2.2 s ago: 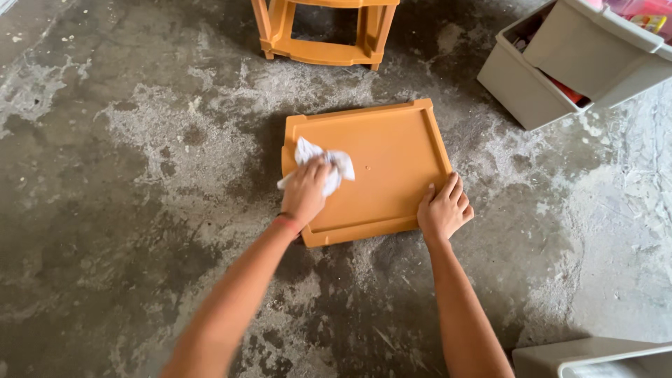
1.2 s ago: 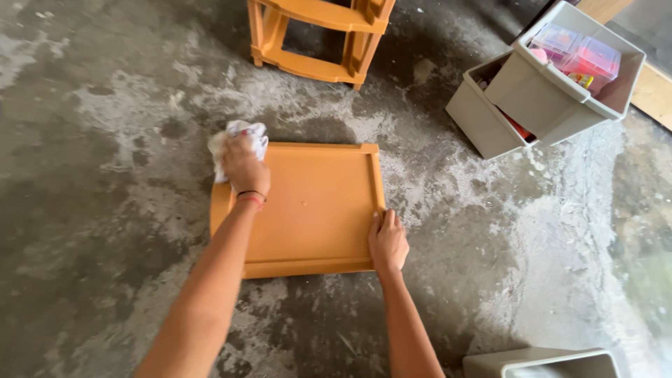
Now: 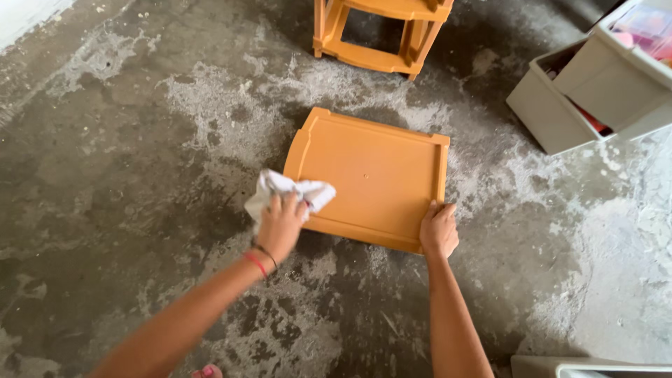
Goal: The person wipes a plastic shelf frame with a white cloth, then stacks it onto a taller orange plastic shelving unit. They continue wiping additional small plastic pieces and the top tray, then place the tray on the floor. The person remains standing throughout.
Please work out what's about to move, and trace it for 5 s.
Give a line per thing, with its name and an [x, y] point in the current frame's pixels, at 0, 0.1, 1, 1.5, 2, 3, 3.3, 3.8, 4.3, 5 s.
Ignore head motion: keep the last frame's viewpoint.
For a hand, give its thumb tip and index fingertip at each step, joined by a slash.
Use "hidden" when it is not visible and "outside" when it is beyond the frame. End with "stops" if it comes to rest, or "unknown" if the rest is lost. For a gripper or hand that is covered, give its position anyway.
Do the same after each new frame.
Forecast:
orange plastic tray: [365, 178] [366, 180] [361, 183] [362, 179] [365, 176] [352, 189] [348, 193] [351, 185] stops
white cloth: [286, 194] [301, 202] [393, 203] [360, 137] [342, 140] [409, 222] [321, 155] [361, 213] [404, 228] [409, 224]
left hand: [301, 210]/[301, 198] [318, 219]/[320, 212] [403, 218]/[405, 210] [371, 153]/[369, 132] [343, 157]/[350, 143] [410, 241]/[420, 234] [319, 172]/[323, 152] [355, 213]/[360, 204] [407, 243]/[416, 229] [415, 232]/[422, 232]

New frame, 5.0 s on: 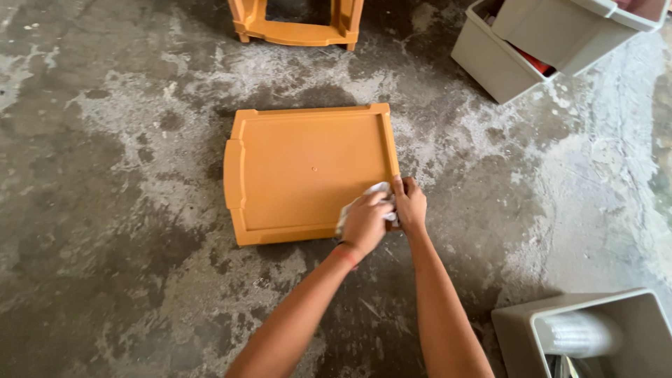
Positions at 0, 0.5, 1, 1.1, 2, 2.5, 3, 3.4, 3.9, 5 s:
orange plastic tray: [313, 171] [308, 169] [316, 172] [313, 170] [319, 167] [318, 163] [310, 171] [311, 167] [299, 171] [329, 201]
white cloth: [372, 206] [299, 210] [368, 132] [366, 128] [376, 106] [254, 99] [259, 199] [313, 169] [342, 198] [354, 228]
left hand: [378, 213]/[386, 211] [293, 214]/[303, 215] [370, 136]/[377, 130] [372, 137]/[381, 133] [392, 110]/[394, 99] [260, 102]/[264, 98] [262, 223]/[272, 203] [319, 183]/[318, 164] [349, 231]/[354, 207] [374, 265]/[368, 255]
right hand: [397, 177]/[398, 185] [403, 175]/[398, 185] [390, 180]/[401, 189] [392, 178]/[402, 186] [395, 177]/[403, 184] [389, 177]/[400, 186] [386, 178]/[396, 185] [391, 173]/[396, 183] [381, 173]/[389, 179] [404, 214]/[402, 211]

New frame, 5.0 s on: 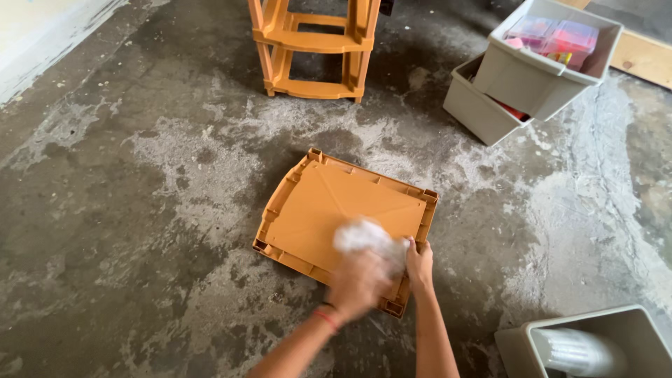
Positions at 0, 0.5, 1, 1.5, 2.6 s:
orange plastic tray: [345, 226] [338, 229] [340, 222] [347, 219] [338, 207]
white cloth: [369, 244] [347, 218] [298, 198] [296, 201] [296, 228]
left hand: [387, 276]/[381, 269] [359, 243]/[360, 222] [306, 216]/[304, 201] [298, 216]/[299, 202] [301, 236]/[299, 235]
right hand: [413, 237]/[412, 236] [404, 235]/[407, 233] [410, 229]/[410, 238] [407, 235]/[401, 234] [344, 284]/[335, 258]

